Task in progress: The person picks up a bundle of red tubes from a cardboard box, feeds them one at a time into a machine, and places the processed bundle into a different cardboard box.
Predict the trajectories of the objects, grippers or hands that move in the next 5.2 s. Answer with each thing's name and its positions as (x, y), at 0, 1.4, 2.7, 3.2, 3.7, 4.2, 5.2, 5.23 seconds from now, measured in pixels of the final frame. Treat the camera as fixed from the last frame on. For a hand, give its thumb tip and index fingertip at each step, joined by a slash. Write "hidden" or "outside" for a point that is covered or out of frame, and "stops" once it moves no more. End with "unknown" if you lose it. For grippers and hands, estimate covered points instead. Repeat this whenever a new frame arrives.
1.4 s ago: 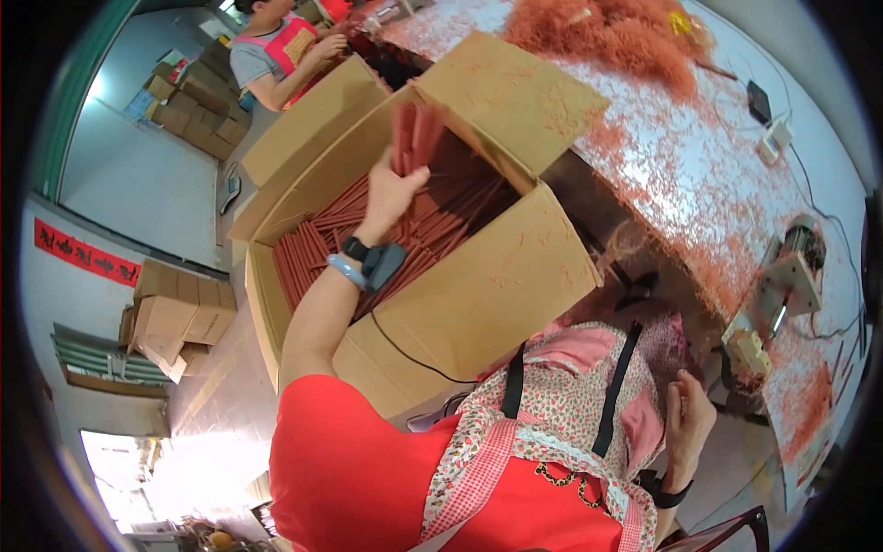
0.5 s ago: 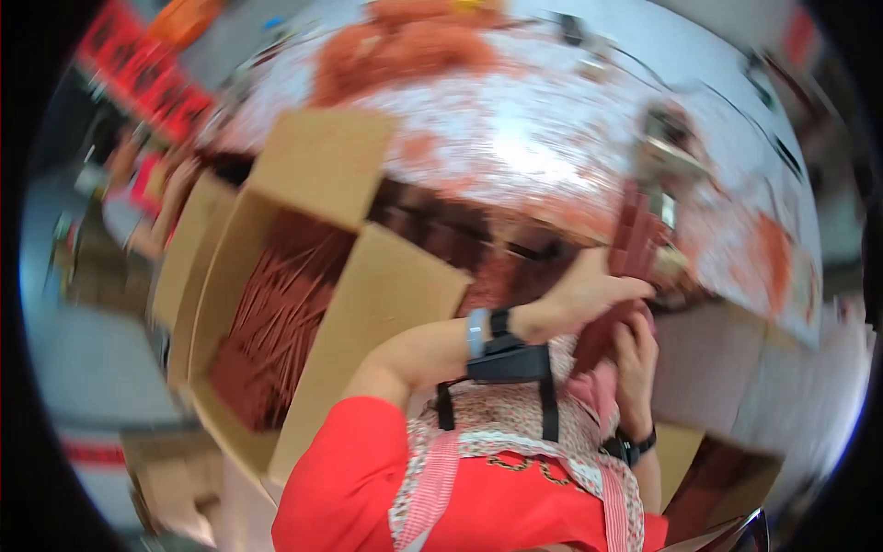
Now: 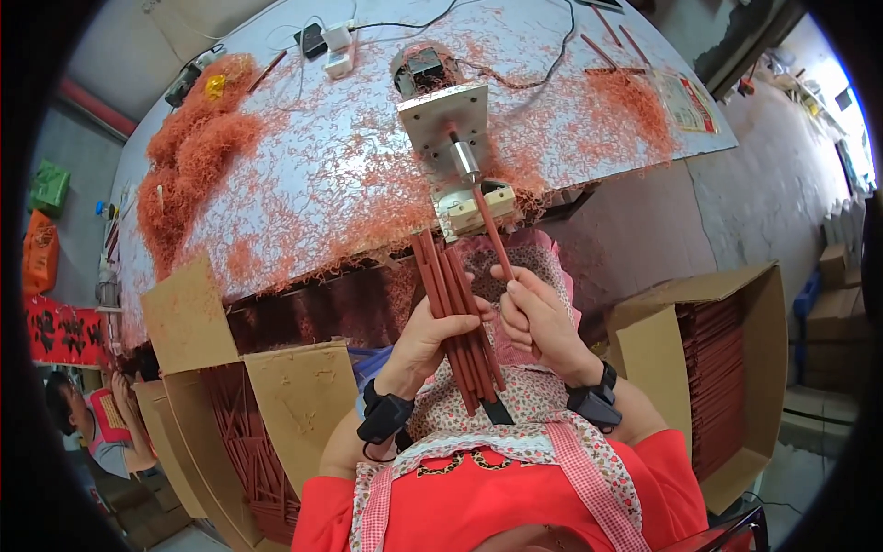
bundle of red tubes: (457, 320) (453, 303) (456, 271) (463, 268) (465, 275) (462, 270) (504, 285) (506, 284)
left hand: (474, 307)/(471, 283) (472, 306)/(474, 294) (475, 259)/(475, 251) (477, 260)/(481, 251) (481, 272)/(482, 260) (475, 262)/(473, 248) (493, 262)/(501, 258) (495, 263)/(502, 260)
right hand: (513, 279)/(494, 272) (510, 311)/(496, 301) (507, 297)/(501, 284) (509, 289)/(506, 271) (511, 297)/(508, 275) (510, 292)/(509, 279) (514, 329)/(510, 304) (515, 328)/(511, 302)

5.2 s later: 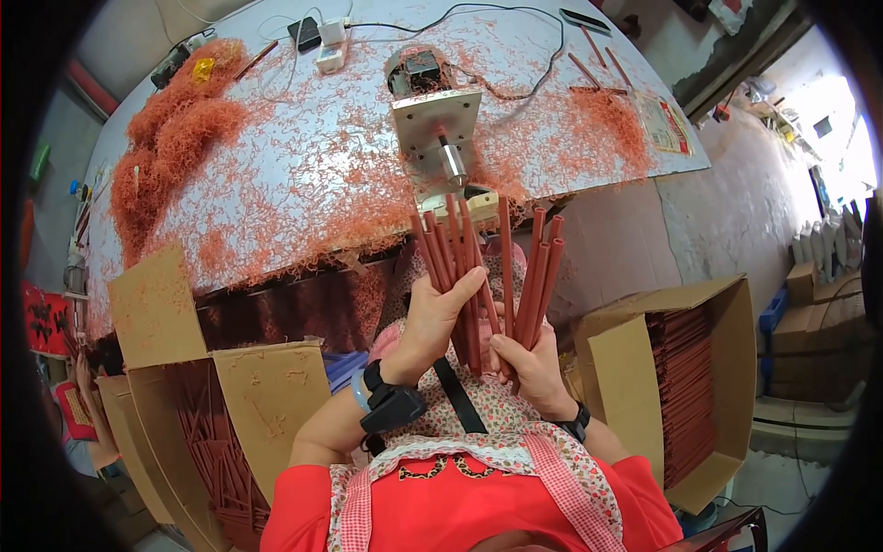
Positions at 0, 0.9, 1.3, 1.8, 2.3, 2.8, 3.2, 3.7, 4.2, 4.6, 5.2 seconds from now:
bundle of red tubes: (486, 287) (512, 282) (502, 266) (507, 278) (502, 269) (515, 282) (502, 278) (511, 270) (524, 291) (519, 272) (538, 288)
left hand: (477, 265)/(482, 263) (469, 244)/(472, 247) (476, 236)/(486, 251) (478, 264)/(485, 270) (477, 249)/(483, 258) (480, 243)/(487, 256) (480, 228)/(492, 235) (475, 234)/(484, 255) (476, 215)/(482, 251) (473, 227)/(485, 243) (479, 247)/(493, 263)
right hand: (494, 330)/(489, 305) (492, 319)/(492, 299) (492, 310)/(493, 286) (494, 333)/(491, 313) (491, 321)/(485, 302) (489, 342)/(485, 304) (483, 326)/(482, 285) (496, 319)/(490, 276) (494, 341)/(490, 313) (498, 320)/(500, 285) (504, 340)/(508, 311)

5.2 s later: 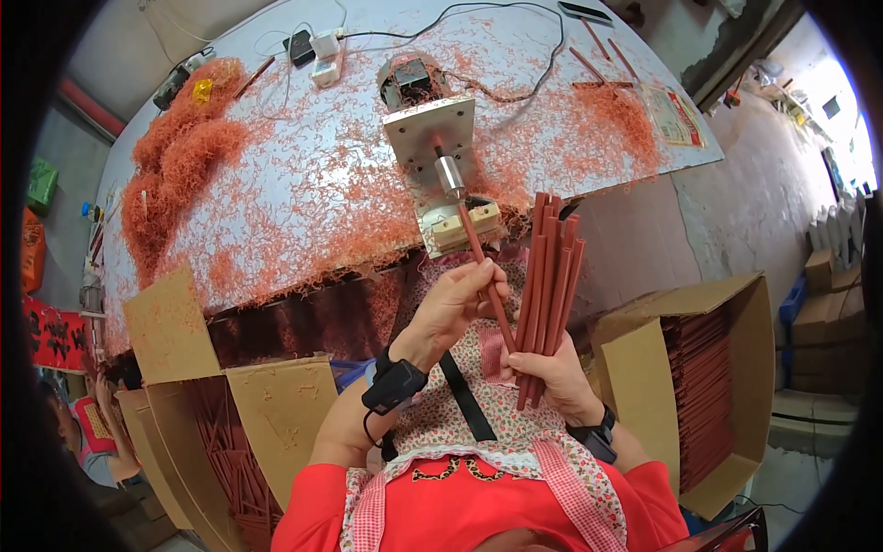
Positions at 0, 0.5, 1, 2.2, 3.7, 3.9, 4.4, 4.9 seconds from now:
bundle of red tubes: (546, 301) (527, 357) (501, 344) (436, 340) (437, 322) (441, 295) (463, 334) (440, 288)
left hand: (485, 261)/(500, 276) (477, 285)/(479, 276) (518, 376)/(520, 355) (449, 328)/(453, 313) (458, 306)/(459, 295) (462, 279)/(464, 270) (471, 320)/(478, 315) (458, 279)/(460, 267)
right hand: (511, 356)/(516, 325) (563, 366)/(554, 340) (526, 318)/(507, 261) (492, 266)/(472, 274) (487, 295)/(472, 275) (486, 301)/(474, 282) (489, 296)/(482, 274) (485, 303)/(477, 284)

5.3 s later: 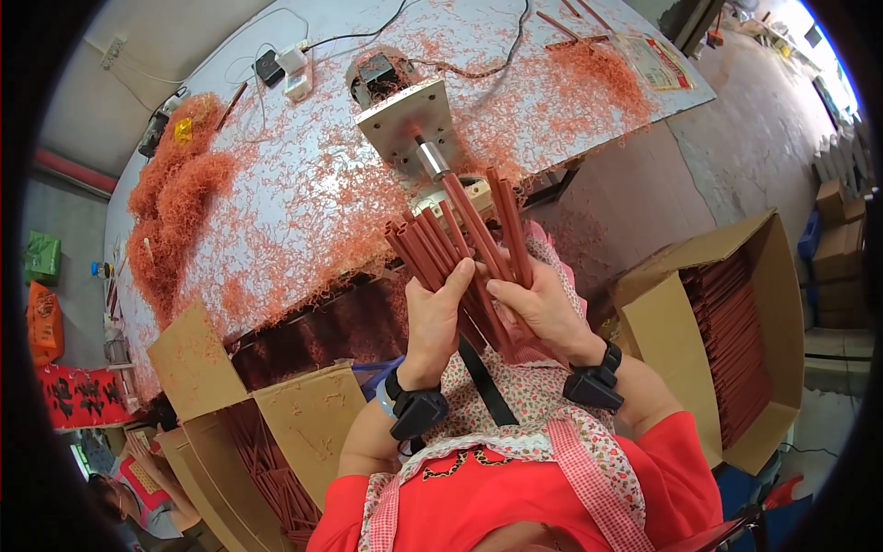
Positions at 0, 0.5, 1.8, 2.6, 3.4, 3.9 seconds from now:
bundle of red tubes: (455, 276) (474, 267) (492, 274) (505, 271) (517, 258) (520, 265)
left hand: (466, 258)/(470, 249) (469, 257)/(473, 250) (474, 250)/(483, 252) (478, 245)/(487, 251) (471, 231)/(486, 238) (476, 226)/(492, 240)
right hand: (498, 283)/(491, 266) (495, 285)/(490, 257) (497, 322)/(490, 300) (507, 314)/(506, 287) (504, 312)/(496, 271) (509, 317)/(501, 272)

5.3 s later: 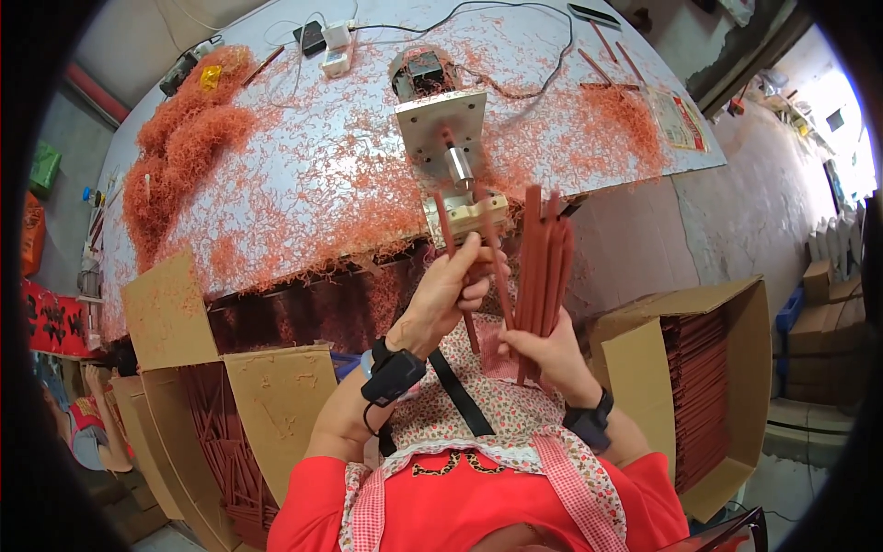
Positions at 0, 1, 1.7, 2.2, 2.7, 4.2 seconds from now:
bundle of red tubes: (538, 287) (620, 332) hidden hidden hidden hidden
bundle of red tubes: hidden hidden hidden hidden (226, 396) (445, 346)
left hand: (480, 240)/(497, 257) (434, 259)/(455, 257) (227, 292)/(242, 285) (270, 405)/(242, 387) (243, 403)/(219, 390) (449, 327)/(459, 310)
right hand: (501, 332)/(507, 289) (588, 387)/(593, 362) (713, 425)/(715, 432) (761, 335)/(772, 330) (717, 280)/(725, 269) (495, 284)/(475, 279)

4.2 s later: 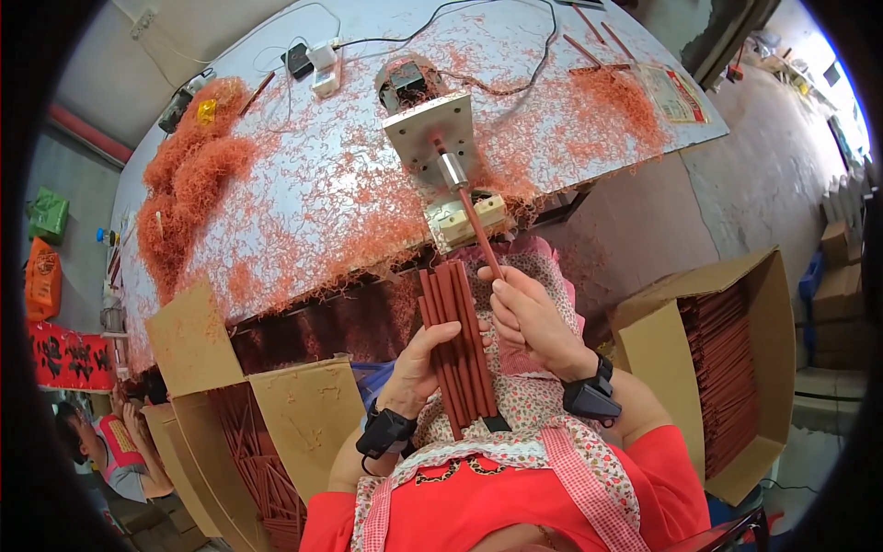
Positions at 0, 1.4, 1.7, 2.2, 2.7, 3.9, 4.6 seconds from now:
bundle of red tubes: (458, 345) (451, 319) (460, 280) (480, 336) (459, 284) (461, 316) (466, 288)
left hand: (460, 327)/(470, 309) (471, 308)/(469, 292) (477, 271)/(472, 255) (489, 323)/(492, 305) (471, 272)/(468, 257) (475, 312)/(479, 301) (475, 272)/(477, 258)
right hand: (501, 280)/(481, 277) (502, 304)/(489, 288) (498, 307)/(488, 290) (504, 294)/(494, 275) (499, 305)/(489, 288) (504, 301)/(497, 283) (506, 299)/(503, 273)

